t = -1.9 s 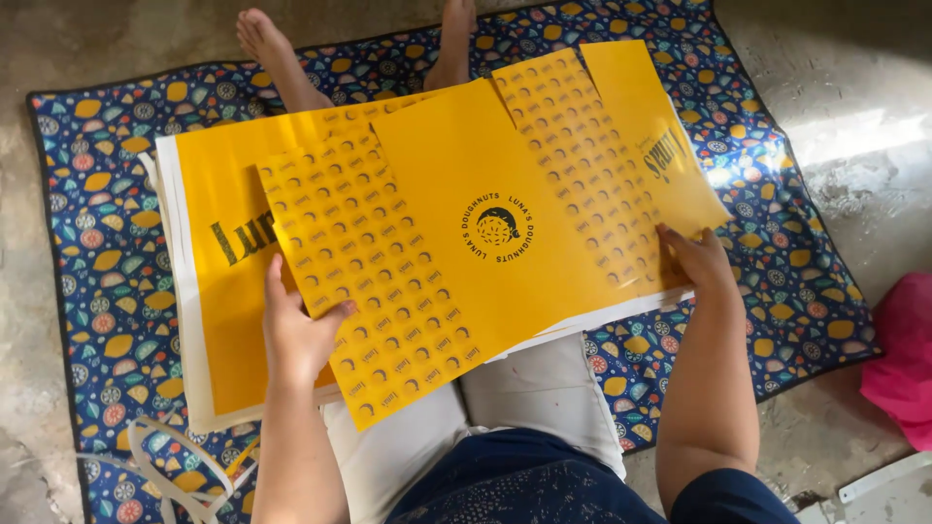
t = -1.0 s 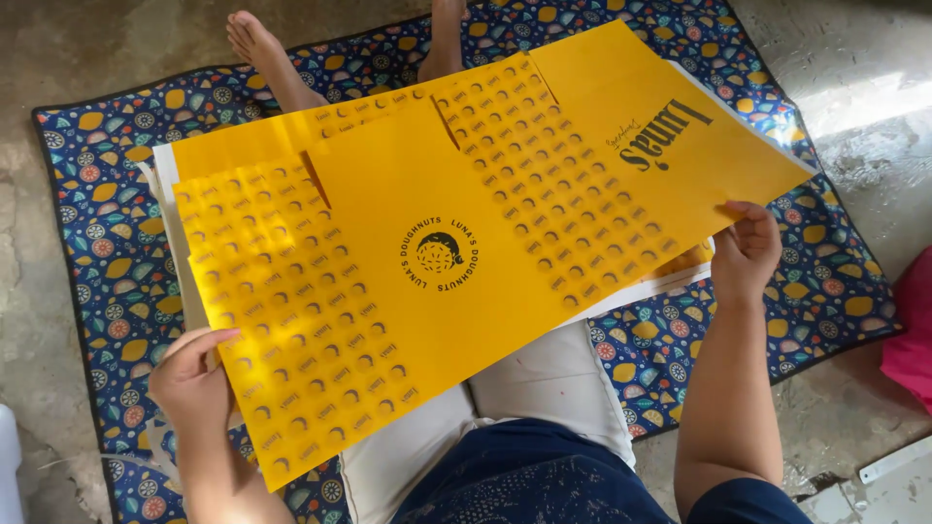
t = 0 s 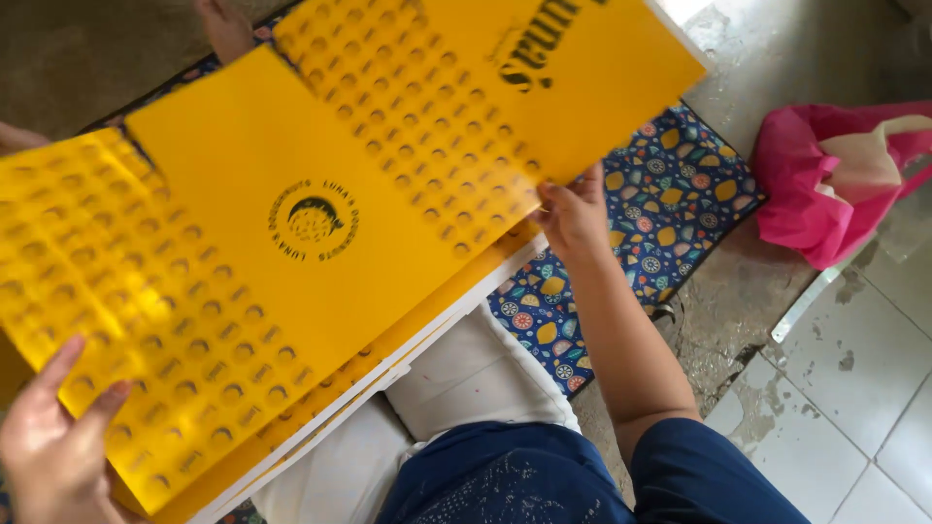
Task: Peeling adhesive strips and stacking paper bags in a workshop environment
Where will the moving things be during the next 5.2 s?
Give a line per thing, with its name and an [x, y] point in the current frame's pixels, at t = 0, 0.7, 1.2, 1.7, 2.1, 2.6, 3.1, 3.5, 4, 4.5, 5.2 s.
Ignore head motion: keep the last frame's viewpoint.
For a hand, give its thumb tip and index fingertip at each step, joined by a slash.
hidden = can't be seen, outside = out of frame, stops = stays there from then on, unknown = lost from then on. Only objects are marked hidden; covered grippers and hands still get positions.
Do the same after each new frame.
yellow printed doughnut packaging sheet: [357, 182] [668, 116] [578, 164] [582, 157] [582, 161] [579, 164] [586, 139] [586, 139] [586, 139] [586, 139] hidden
yellow printed doughnut packaging sheet: [349, 386] [349, 386] [349, 386] [349, 386] [349, 386] [349, 386] [304, 255] [306, 269] [292, 288] [286, 272] [275, 236]
stack of yellow printed sheets: [379, 386] [379, 386] [379, 386] [379, 386] [379, 386] [379, 386] [273, 262] [260, 295] [263, 306] [268, 289] [282, 250]
left hand: [131, 384]/[78, 338] [473, 29]/outside [461, 82]/[423, 59] [631, 221]/[601, 216] [581, 210]/[555, 229] [635, 253]/[598, 233] [130, 398]/[59, 393] [87, 494]/[60, 503] outside/[62, 520] [81, 478]/[63, 471] [41, 384]/[17, 380]
right hand: [543, 189]/[573, 148] [660, 251]/[660, 249] [595, 255]/[593, 252] [610, 257]/[602, 261] [624, 273]/[615, 285] [617, 250]/[602, 268] [547, 170]/[555, 163] [513, 165]/[528, 168] [495, 170]/[510, 169] [382, 220]/[373, 169] [83, 430]/[37, 382]

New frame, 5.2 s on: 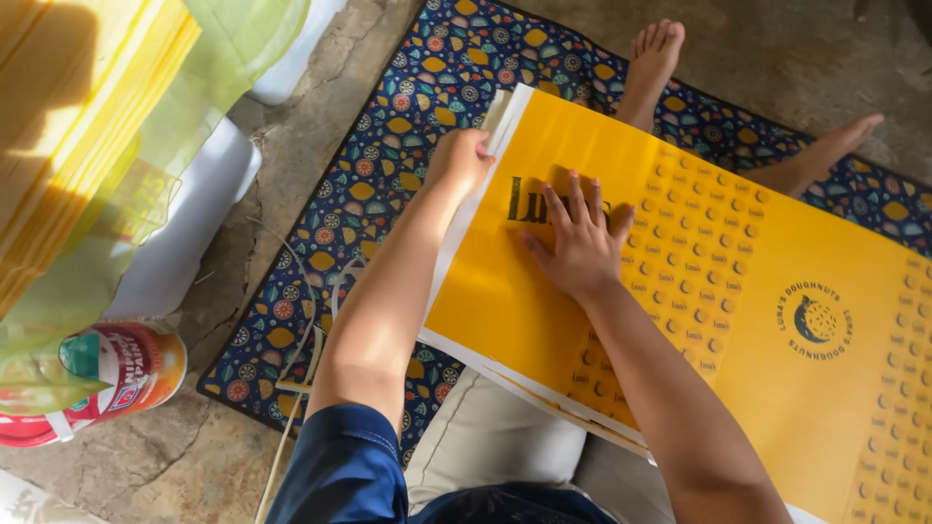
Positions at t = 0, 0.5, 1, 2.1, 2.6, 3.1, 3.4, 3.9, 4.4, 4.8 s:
long white paper strip: hidden hidden hidden [474, 193] [476, 183] [465, 199] [461, 198] [428, 288] [429, 323] [474, 350]
left hand: [495, 162]/[489, 144] [505, 133]/[499, 112] [517, 110]/[517, 96] [525, 104]/[517, 115] [501, 98]/[504, 104] [464, 210]/[469, 193] [459, 203]/[463, 184] [423, 316]/[424, 280] [435, 351]/[427, 292] [522, 390]/[503, 341]
right hand: [525, 234]/[546, 184] [515, 208]/[533, 161] [511, 200]/[527, 156] [540, 103]/[553, 82] [495, 148]/[515, 114] [485, 223]/[493, 186] [478, 228]/[489, 189] [474, 282]/[474, 239] [467, 316]/[467, 265] [572, 360]/[564, 291]

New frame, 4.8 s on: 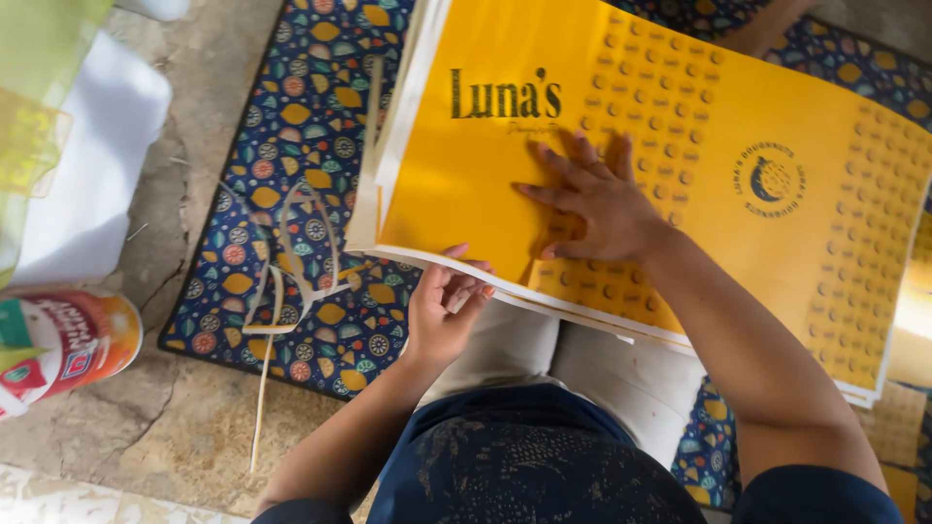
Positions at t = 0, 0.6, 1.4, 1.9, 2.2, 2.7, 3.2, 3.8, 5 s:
long white paper strip: [437, 262] [519, 297] [551, 281] [565, 285] [565, 284] [584, 299] [604, 289] [602, 303] [661, 346]
left hand: [491, 295]/[466, 249] [552, 317]/[524, 270] [572, 326]/[584, 290] [556, 336]/[576, 289] [559, 335]/[578, 287] [606, 364]/[619, 308] [608, 351]/[636, 303] [607, 345]/[643, 308] [661, 353]/[711, 310]
right hand: [538, 257]/[523, 189] [549, 212]/[544, 178] [591, 310]/[602, 305] [611, 310]/[614, 308] [635, 309]/[645, 303] [658, 319]/[658, 317] [654, 326]/[671, 313] [682, 314]/[680, 309] [819, 374]/[853, 366]

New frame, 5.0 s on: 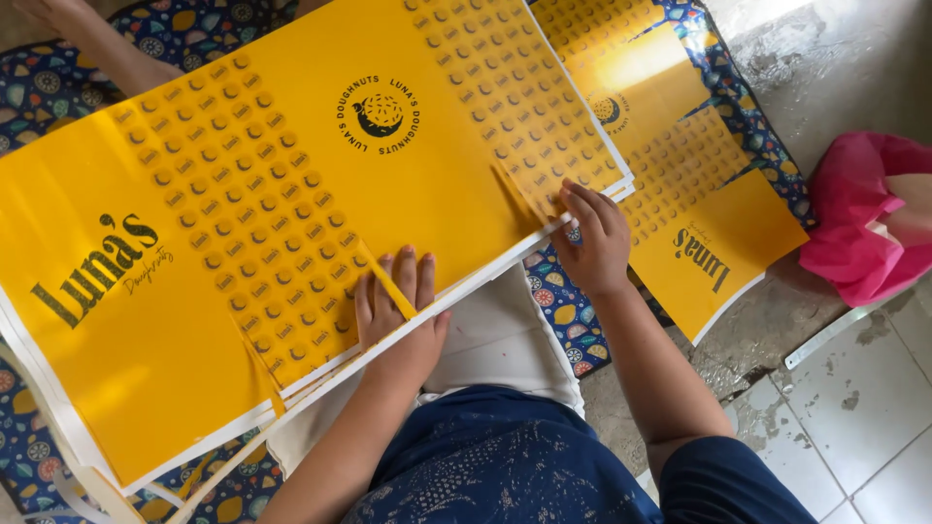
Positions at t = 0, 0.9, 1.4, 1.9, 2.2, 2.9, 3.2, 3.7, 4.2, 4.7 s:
long white paper strip: [430, 313] [452, 265] [455, 286] [480, 286] [477, 276] [483, 250] [488, 271] [464, 296] [427, 318] [420, 325]
left hand: [445, 311]/[430, 255] [442, 314]/[429, 251] [525, 271]/[494, 203] [512, 281]/[501, 208] [516, 280]/[503, 207] [515, 279]/[503, 209] [513, 282]/[503, 214] [449, 323]/[449, 255] [468, 340]/[425, 246] [452, 312]/[454, 254]
right hand: [557, 216]/[559, 195] [641, 140]/[647, 115] [623, 144]/[617, 133] [639, 140]/[631, 106] [609, 116]/[610, 112] [624, 102]/[623, 103] [622, 96]/[614, 107] [550, 98]/[553, 96] [487, 112]/[493, 108] [498, 94]/[498, 96]

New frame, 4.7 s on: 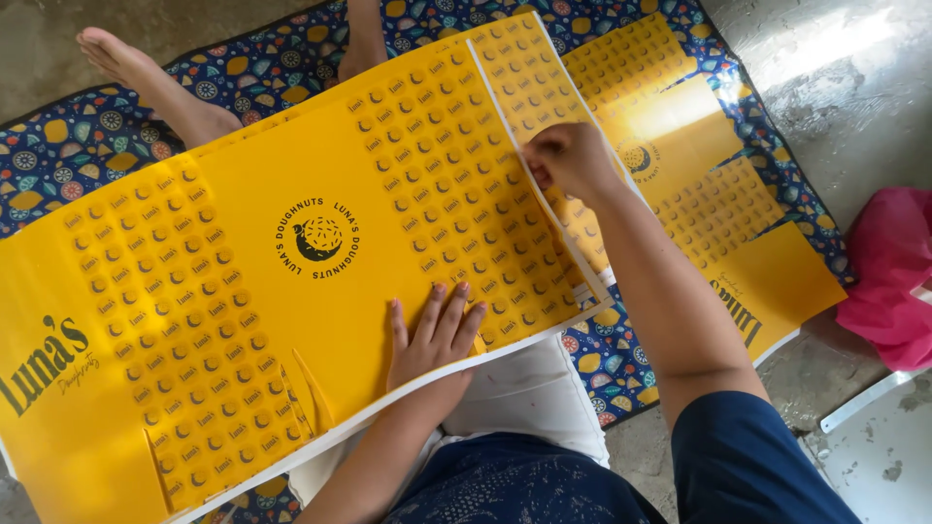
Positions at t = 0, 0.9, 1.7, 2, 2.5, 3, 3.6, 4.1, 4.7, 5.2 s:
long white paper strip: [444, 371] [440, 377] [450, 375] [429, 369] [347, 408] [437, 433] [309, 312] [351, 319] outside [237, 507]
left hand: [476, 361]/[482, 305] [462, 344]/[481, 304] [479, 361]/[479, 302] [462, 372]/[469, 325] [354, 479]/[404, 410] [363, 519]/[375, 509] [170, 450]/[125, 413] [262, 483]/[276, 484] outside outside
right hand: [531, 150]/[531, 152] [555, 144]/[553, 147] [508, 27]/[506, 37] [500, 91]/[484, 89] [449, 355]/[426, 329] [501, 297]/[481, 310] [364, 417]/[330, 412] [279, 402]/[290, 413] outside [214, 507]/[222, 492]

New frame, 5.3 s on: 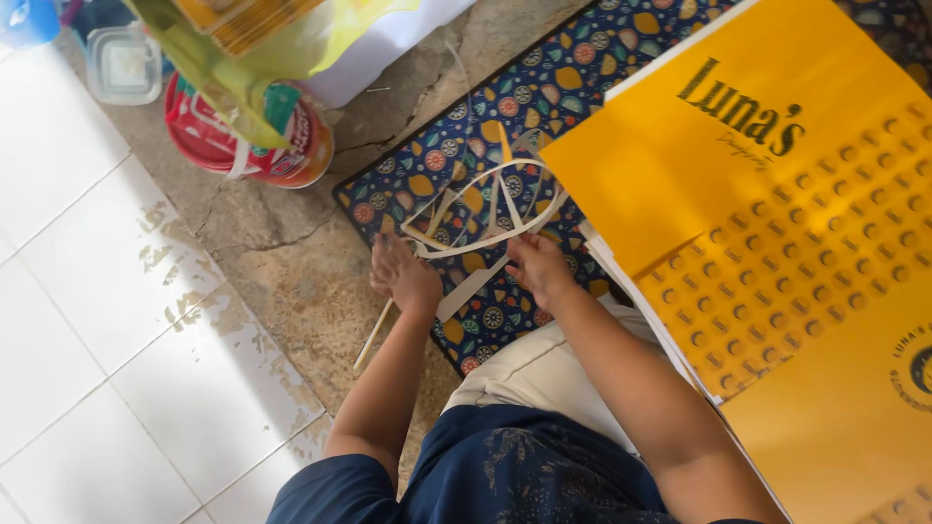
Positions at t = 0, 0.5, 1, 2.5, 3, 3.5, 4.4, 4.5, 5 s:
yellow printed doughnut packaging sheet: [815, 298] [815, 298] [819, 311] outside outside outside outside stops
stack of yellow printed sheets: [648, 313] [648, 313] [648, 313] [648, 313] [648, 313] [648, 313] [648, 313] [648, 313] [801, 331]
left hand: [422, 264]/[386, 237] [508, 185]/[494, 161] [703, 150]/[663, 123] unknown
right hand: [510, 245]/[516, 240] outside outside outside outside outside outside outside outside

